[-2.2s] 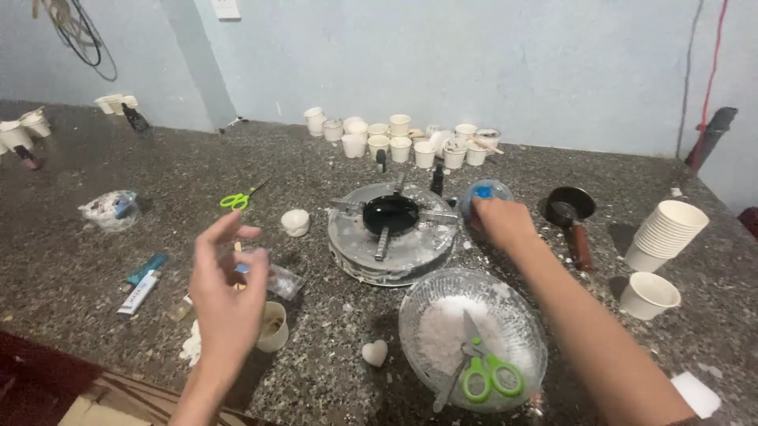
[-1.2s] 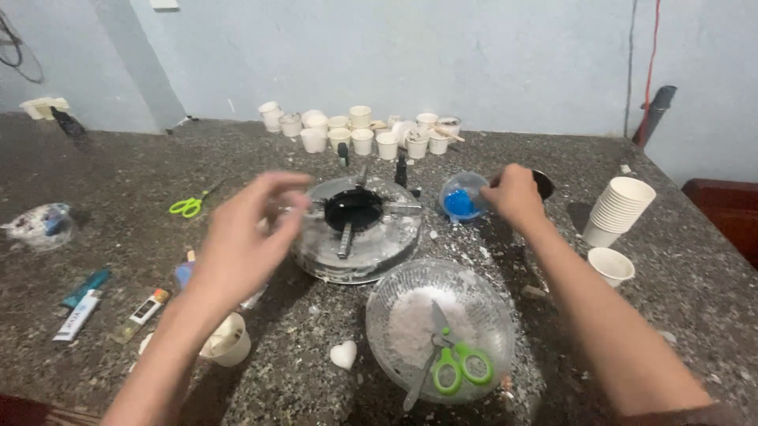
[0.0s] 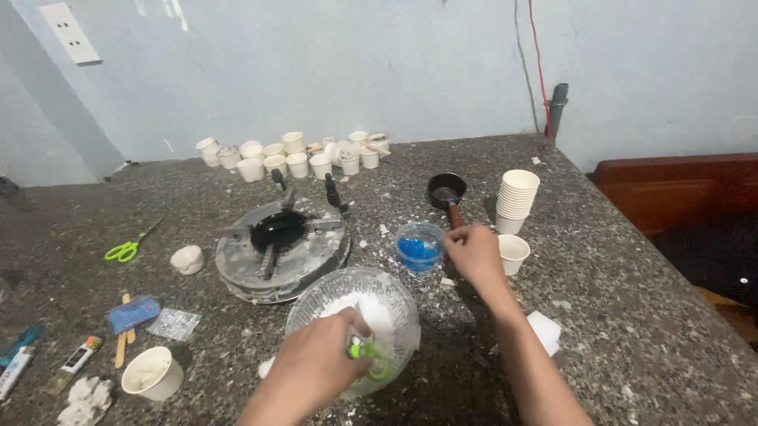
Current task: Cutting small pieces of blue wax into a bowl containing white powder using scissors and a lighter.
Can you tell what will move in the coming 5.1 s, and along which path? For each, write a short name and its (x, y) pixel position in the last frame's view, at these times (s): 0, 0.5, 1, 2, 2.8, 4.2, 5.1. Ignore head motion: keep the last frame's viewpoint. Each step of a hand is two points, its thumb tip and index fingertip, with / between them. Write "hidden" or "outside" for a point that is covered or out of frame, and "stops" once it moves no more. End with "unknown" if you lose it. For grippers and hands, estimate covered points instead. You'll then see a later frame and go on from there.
clear plastic tub of blue wax: (419, 246) (416, 247) (418, 248) (420, 251) (407, 255) (380, 235) (410, 229)
green and gray handled scissors: (367, 353) (376, 357) (324, 320) (314, 329) (323, 289) (369, 272) (388, 327)
left hand: (375, 369)/(370, 340) (372, 378)/(372, 342) (320, 310)/(342, 307) (312, 319)/(327, 308) (314, 301)/(319, 309) (352, 300)/(341, 254) (379, 346)/(372, 346)
right hand: (444, 240)/(440, 240) (439, 240)/(437, 243) (439, 242)/(437, 247) (442, 245)/(438, 251) (426, 245)/(423, 237) (407, 228)/(401, 210) (436, 222)/(433, 211)

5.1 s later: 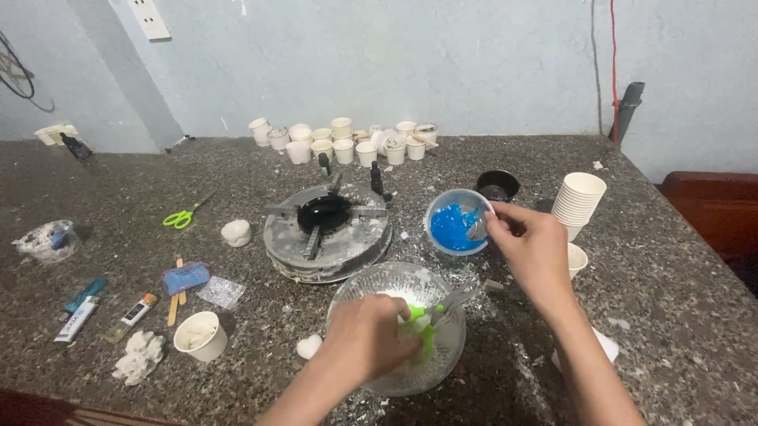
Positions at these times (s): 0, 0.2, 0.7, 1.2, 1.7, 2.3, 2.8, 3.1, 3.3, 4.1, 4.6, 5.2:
clear plastic tub of blue wax: (458, 222) (457, 222) (449, 242) (436, 252) (437, 252) (435, 259) (426, 254) (422, 257) (420, 259) (421, 249) (416, 251) (414, 252)
green and gray handled scissors: (426, 319) (433, 315) (396, 267) (396, 289) (397, 287) (405, 283) (380, 279) (377, 283) (376, 285) (394, 287) (369, 280) (364, 280)
left hand: (416, 337)/(408, 337) (419, 341)/(411, 329) (389, 288)/(361, 290) (393, 310)/(382, 267) (397, 305)/(372, 282) (405, 304)/(371, 302) (374, 292)/(341, 297) (374, 291)/(338, 299) (375, 282)/(339, 295) (393, 287)/(367, 307) (366, 277)/(352, 296) (354, 280)/(340, 292)
right hand: (487, 218)/(484, 207) (487, 217)/(482, 205) (473, 229)/(469, 214) (452, 236)/(447, 219) (458, 235)/(449, 224) (452, 239)/(445, 226) (448, 236)/(436, 222) (439, 236)/(433, 225) (438, 238)/(430, 226) (447, 232)/(443, 222) (440, 235)/(436, 222) (437, 235)/(433, 222)

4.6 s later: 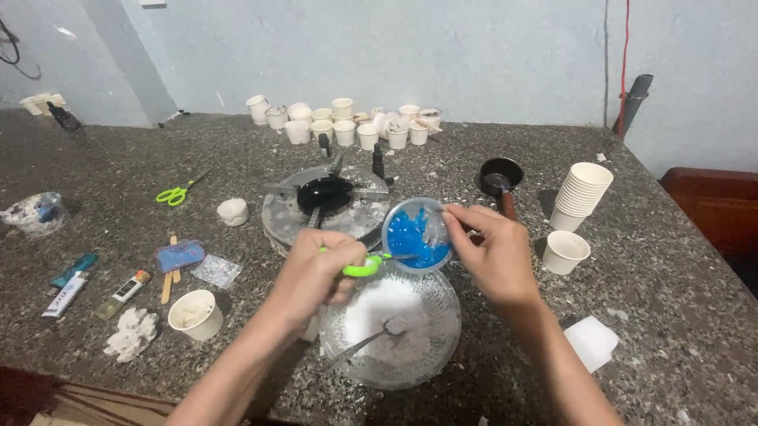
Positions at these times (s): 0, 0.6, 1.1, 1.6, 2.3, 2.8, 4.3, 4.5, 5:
clear plastic tub of blue wax: (418, 235) (417, 237) (419, 241) (423, 231) (417, 229) (417, 230) (411, 233) (414, 235) (402, 238)
green and gray handled scissors: (371, 263) (366, 263) (379, 273) (393, 274) (372, 259) (374, 270) (393, 273) (373, 261) (393, 270)
left hand: (368, 260)/(353, 279) (355, 263)/(340, 274) (374, 275)/(358, 287) (388, 278)/(357, 296) (368, 263)/(356, 280) (369, 272)/(356, 292) (396, 279)/(371, 297) (368, 266)/(350, 289) (399, 271)/(360, 284)

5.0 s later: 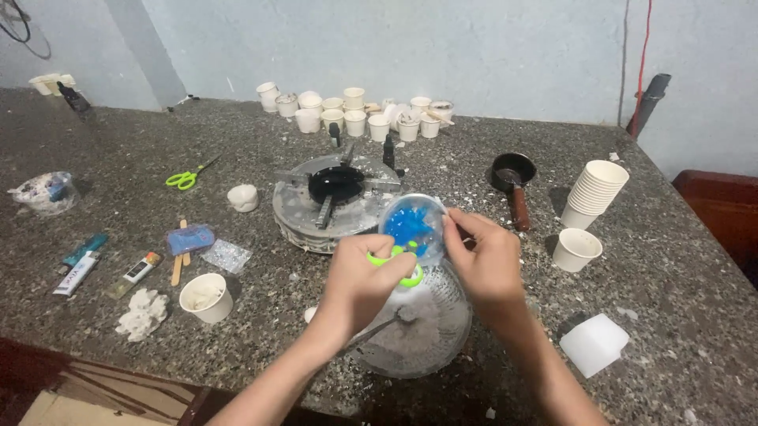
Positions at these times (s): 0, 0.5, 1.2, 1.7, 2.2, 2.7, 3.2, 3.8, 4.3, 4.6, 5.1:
clear plastic tub of blue wax: (413, 230) (421, 232) (436, 223) (431, 226) (426, 229) (417, 234) (435, 228) (422, 236) (410, 238) (411, 237) (445, 222)
green and gray handled scissors: (404, 260) (382, 264) (384, 255) (387, 262) (391, 257) (395, 260) (375, 284) (385, 272) (386, 262) stops
left hand: (411, 262)/(371, 273) (388, 272)/(347, 296) (377, 276)/(356, 296) (390, 283)/(353, 318) (386, 275)/(352, 313) (385, 280)/(354, 304) (374, 305)/(326, 315) (383, 299)/(338, 300) (377, 278)/(340, 292) (381, 277)/(348, 297) (387, 277)/(350, 315)
right hand: (443, 222)/(443, 212) (449, 225)/(449, 214) (467, 214)/(464, 203) (457, 214)/(454, 200) (453, 216)/(450, 204) (440, 227)/(437, 215) (461, 220)/(458, 204) (451, 224)/(445, 209) (435, 231)/(430, 221) (441, 225)/(436, 215) (469, 216)/(466, 209)

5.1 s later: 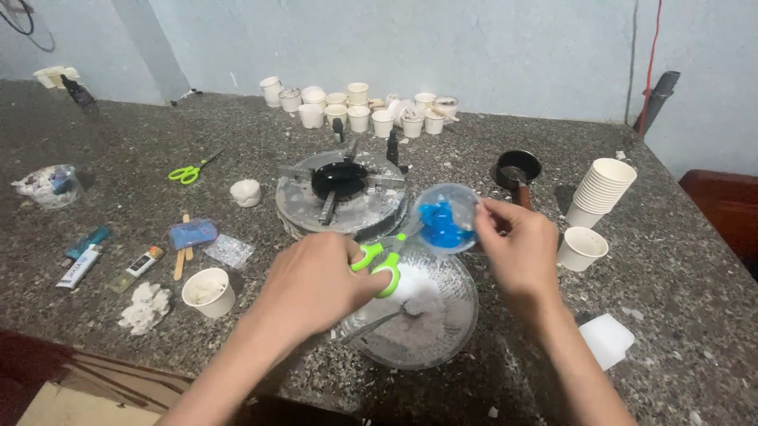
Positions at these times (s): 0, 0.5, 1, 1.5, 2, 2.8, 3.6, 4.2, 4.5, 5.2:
clear plastic tub of blue wax: (447, 219) (468, 226) stops
green and gray handled scissors: (388, 253) (288, 231) (171, 217) (122, 217) (158, 159) (284, 124) (296, 126) (297, 146) (311, 154) (316, 160)
white and orange lighter: (137, 269) (137, 269) (137, 269) (137, 269) (235, 219) (405, 131) (386, 127) (362, 162) (370, 166) (359, 164)
small piece of blue wax: (429, 212) (328, 192) (213, 171) (161, 169) (206, 114) (316, 85) (329, 93) (328, 114) (344, 125) (348, 135)
left hand: (387, 274)/(350, 311) (272, 258)/(251, 270) (149, 245)/(136, 249) (106, 245)/(84, 250) (147, 191)/(121, 217) (273, 149)/(258, 156) (287, 145)/(274, 152) (285, 161)/(277, 171) (301, 170)/(289, 178) (303, 177)/(290, 182)
right hand: (471, 214)/(468, 206) (491, 222)/(492, 223) (404, 198)/(411, 186) (150, 258)/(151, 252) (148, 252)/(138, 251) (408, 133)/(405, 142) (371, 132)/(371, 133) (359, 134)/(353, 174) (367, 143)/(366, 176) (358, 146)/(355, 173)

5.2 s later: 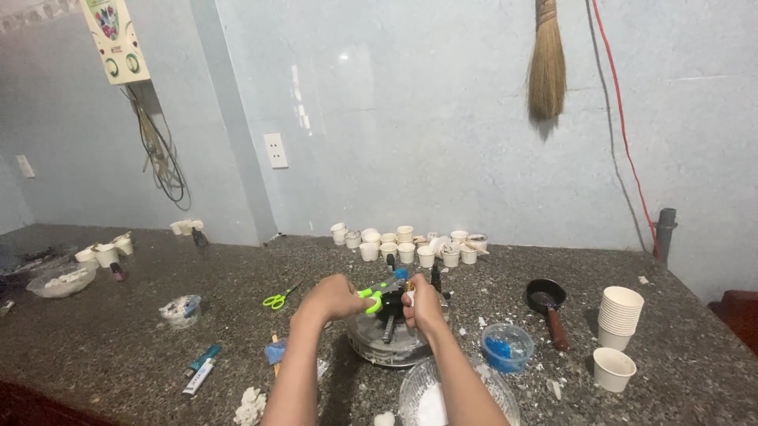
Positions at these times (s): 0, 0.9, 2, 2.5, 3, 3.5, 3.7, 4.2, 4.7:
white and orange lighter: (410, 296) (416, 298) (414, 296) (417, 293) (417, 296) (416, 294) (416, 295) (416, 295) (445, 280)
right hand: (408, 281)/(406, 303) (413, 277)/(411, 304) (412, 281)/(411, 306) (416, 274)/(415, 302) (417, 276)/(416, 302) (416, 277)/(414, 302) (414, 276)/(413, 303) (418, 276)/(414, 300) (466, 269)/(439, 290)

